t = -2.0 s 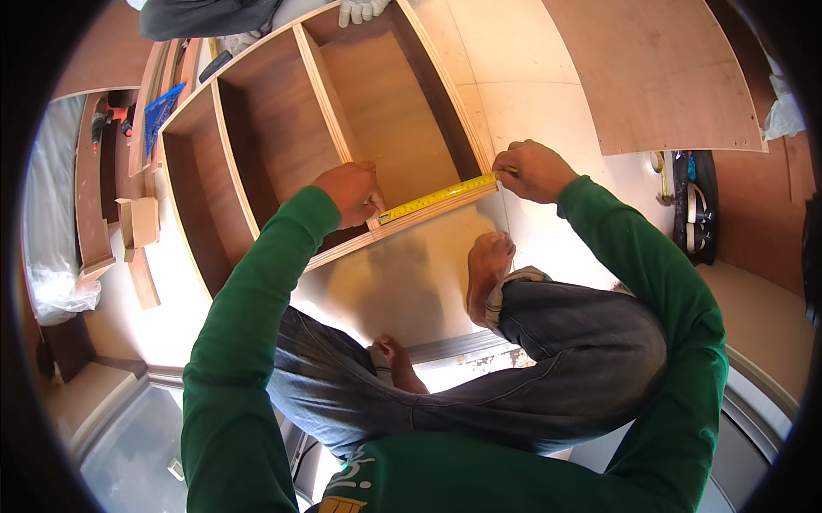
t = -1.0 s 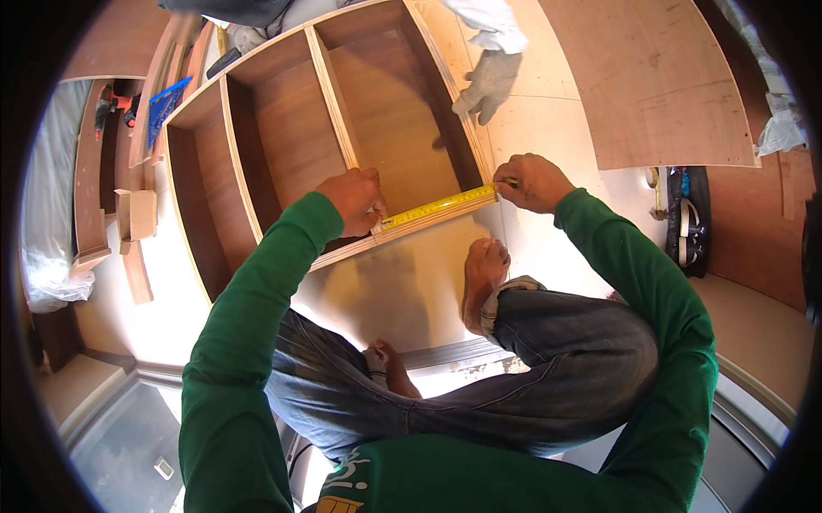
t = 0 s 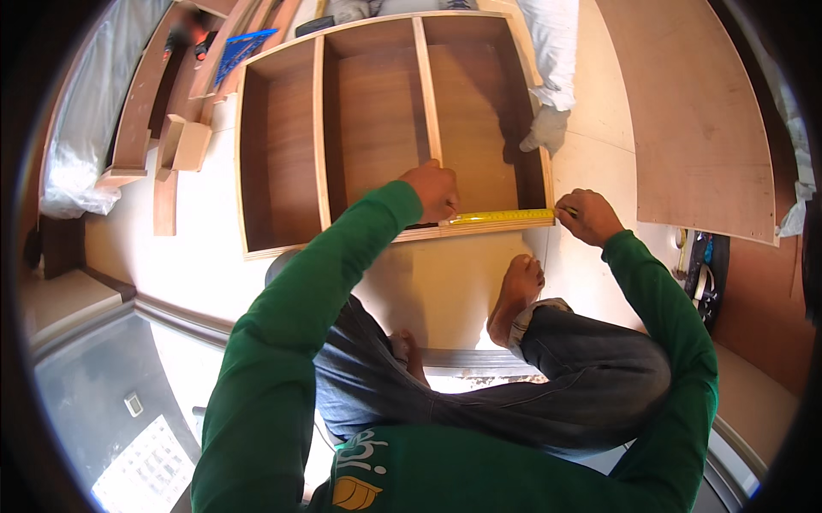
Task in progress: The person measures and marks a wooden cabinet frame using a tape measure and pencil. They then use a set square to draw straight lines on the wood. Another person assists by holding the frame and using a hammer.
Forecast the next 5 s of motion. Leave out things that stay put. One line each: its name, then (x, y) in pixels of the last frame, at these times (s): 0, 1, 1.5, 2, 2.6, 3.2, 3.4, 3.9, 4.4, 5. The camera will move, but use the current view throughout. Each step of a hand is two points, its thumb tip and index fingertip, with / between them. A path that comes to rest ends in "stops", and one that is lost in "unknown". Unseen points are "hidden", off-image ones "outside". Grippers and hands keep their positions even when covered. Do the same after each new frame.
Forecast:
yellow tape measure: (507, 215) (511, 210) (407, 221) (401, 225) (401, 224) (400, 224) (400, 225) (403, 223) (310, 232) (305, 232)
left hand: (447, 212)/(448, 210) (444, 201)/(449, 198) (340, 220)/(345, 216) (333, 225)/(338, 223) (336, 229)/(339, 223) (333, 226)/(339, 223) (334, 224)/(338, 218) (332, 225)/(338, 221) (257, 235)/(262, 231) (252, 240)/(260, 234)
right hand: (560, 214)/(562, 212) (564, 212)/(562, 209) (468, 220)/(468, 221) (461, 220)/(460, 219) (465, 219)/(460, 219) (466, 216)/(466, 221) (464, 217)/(465, 220) (463, 217)/(465, 217) (356, 228)/(362, 228) (351, 220)/(354, 218)

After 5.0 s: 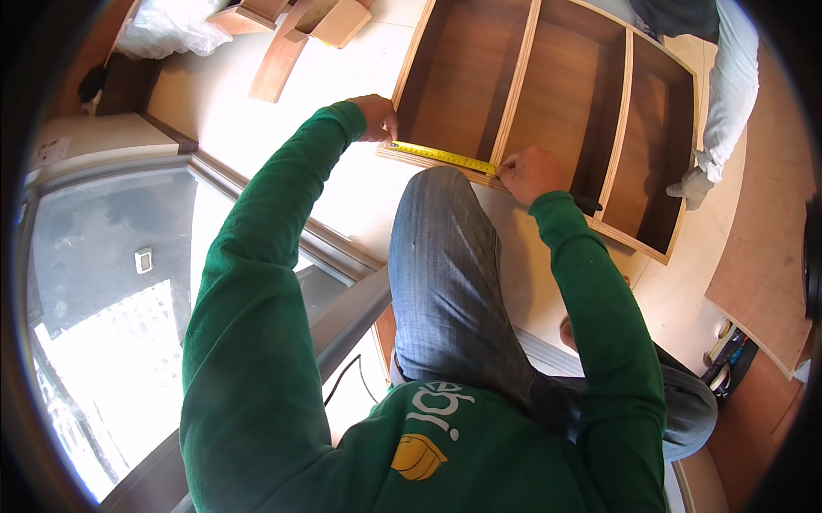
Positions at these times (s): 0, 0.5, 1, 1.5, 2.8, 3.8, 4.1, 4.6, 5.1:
yellow tape measure: (451, 158) (451, 158) (449, 158) (450, 159) (581, 193) (558, 196) (629, 120) (584, 141) (548, 159)
left hand: (384, 139)/(393, 137) (383, 138)/(392, 137) (384, 141)/(391, 140) (386, 142)/(390, 140) (510, 167)/(512, 166) (498, 173)/(498, 166) (500, 170)/(464, 170) (513, 167)/(485, 171) (515, 189)/(491, 191)
right hand: (507, 170)/(506, 168) (506, 170)/(503, 168) (507, 170)/(504, 169) (505, 172)/(502, 170) (628, 211)/(625, 208) (603, 217)/(603, 216) (657, 171)/(656, 173) (552, 134)/(557, 141) outside

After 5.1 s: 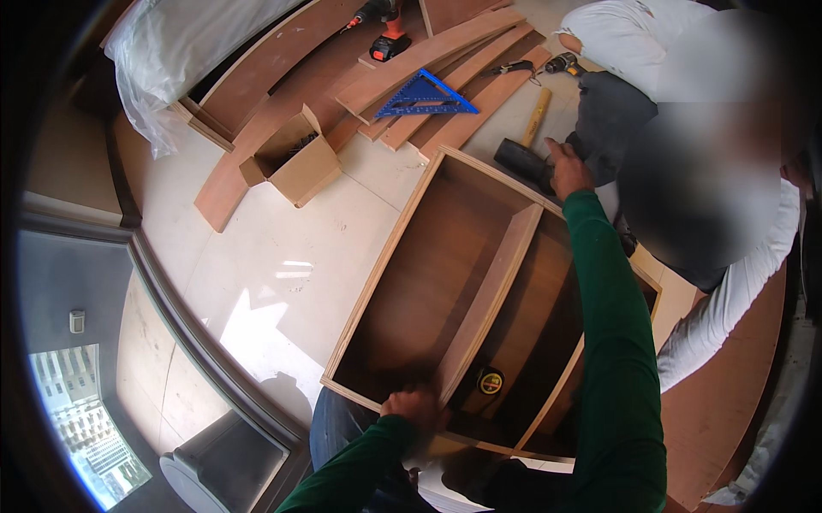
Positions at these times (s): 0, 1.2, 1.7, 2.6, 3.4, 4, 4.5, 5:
black rubber mallet with wooden handle: (528, 145) (508, 152) (464, 101) (422, 366) (412, 377) (433, 355) (550, 420) (505, 347)
left hand: (448, 411)/(424, 400) (453, 413)/(431, 413) (451, 410)/(430, 417) (531, 369)/(516, 335) (521, 363)/(498, 323) (499, 348)/(473, 308) (464, 353)/(442, 340) (453, 347)/(432, 332)
right hand: (559, 164)/(551, 140) (525, 158)/(512, 138) (472, 115)/(458, 91) (431, 364)/(432, 357) (427, 371)/(424, 367) (444, 358)/(445, 347) (554, 435)/(566, 423) (493, 361)/(505, 362)

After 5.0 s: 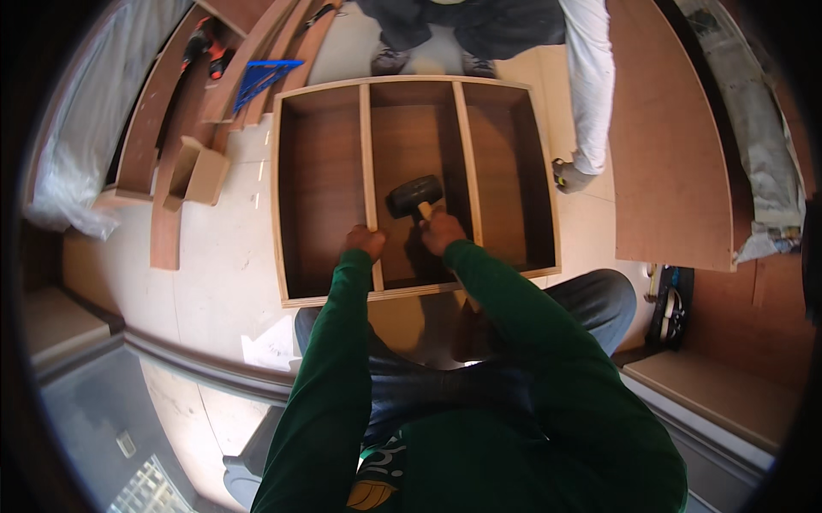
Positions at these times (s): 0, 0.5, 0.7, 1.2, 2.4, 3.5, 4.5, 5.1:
yellow tape measure: (559, 173) (559, 173) (559, 173) (546, 210) (379, 349) (390, 328) (335, 263) (381, 279)
black rubber mallet with wooden handle: (421, 205) (508, 162) stops
left hand: (385, 233)/(367, 234) (302, 224)/(306, 222) (293, 248)/(300, 241) (286, 238)/(292, 232) (381, 366)/(379, 331) (373, 337)/(376, 327) (217, 261)/(215, 262) (290, 290)/(290, 287)
right hand: (421, 223)/(437, 221) (553, 182)/(557, 159) (551, 196)/(559, 173) (537, 232)/(534, 200) (374, 389)/(366, 289) (375, 354)/(386, 314) (415, 281)/(417, 278) (463, 267)/(463, 263)

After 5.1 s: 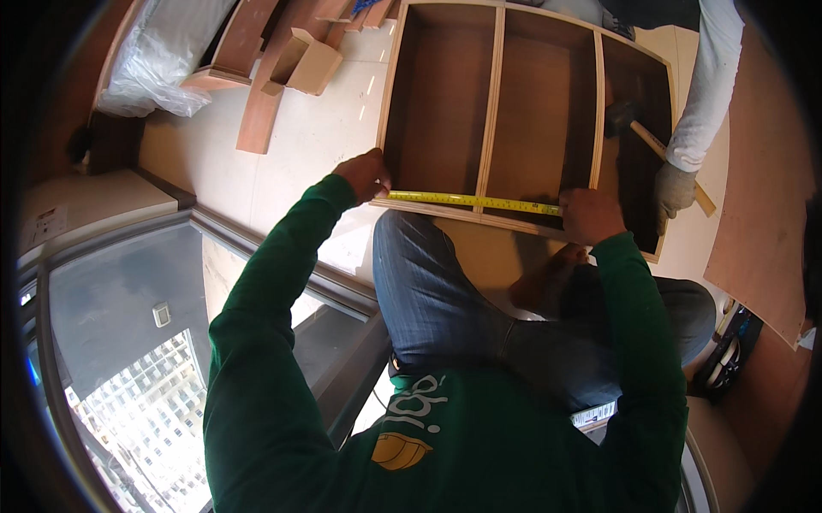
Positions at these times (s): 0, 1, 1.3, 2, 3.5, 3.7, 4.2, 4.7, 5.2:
yellow tape measure: (482, 201) (478, 205) (472, 204) (466, 203) (483, 209) (498, 212) (508, 289) (518, 279) (509, 258)
black rubber mallet with wooden handle: (638, 131) (638, 131) (638, 131) (638, 131) (638, 131) (638, 131) (631, 120) (657, 115) (477, 102)
left hand: (381, 190)/(380, 187) (384, 186)/(387, 188) (380, 185)/(383, 188) (381, 188)/(384, 188) (445, 201)/(444, 189) (469, 208)/(463, 206) (486, 273)/(489, 266) (486, 274)/(498, 262) (479, 255)/(488, 248)
right hand: (567, 216)/(568, 213) (557, 217)/(562, 220) (552, 218)/(558, 219) (537, 214)/(544, 218) (526, 217)/(535, 219) (523, 219)/(532, 215) (627, 146)/(636, 139) (668, 136)/(677, 130) (513, 106)/(503, 91)

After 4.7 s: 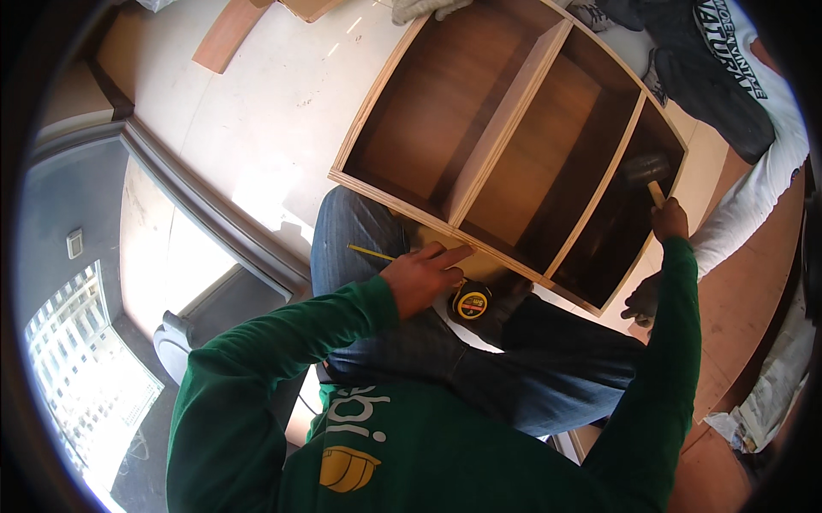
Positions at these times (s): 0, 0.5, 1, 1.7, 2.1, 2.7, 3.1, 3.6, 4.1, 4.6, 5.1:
yellow tape measure: (470, 303) (465, 276) (462, 272) (462, 269) (463, 268) (465, 272) (479, 277) (489, 245) (438, 205) (421, 200) (417, 197)
black rubber mallet with wooden handle: (652, 183) (539, 131) (486, 133) (485, 112) (482, 115) (575, 154) (558, 181) (579, 200) stops
left hand: (438, 287)/(453, 279) (435, 264)/(445, 259) (433, 263)/(441, 259) (434, 262)/(437, 256) (430, 261)/(444, 253) (437, 262)/(444, 255) (450, 262)/(455, 253) (444, 210)/(449, 207) (365, 166)/(370, 169) (340, 160)/(350, 160) (342, 162)/(350, 162)
right hand: (654, 207)/(664, 204) (558, 144)/(554, 121) (432, 160)/(434, 155) (420, 157)/(424, 150) (419, 162)/(422, 155) (546, 193)/(567, 181) (530, 200)/(550, 196) (471, 262)/(485, 222) (493, 238)/(494, 233) (483, 230)/(477, 225) (473, 226)/(468, 222)

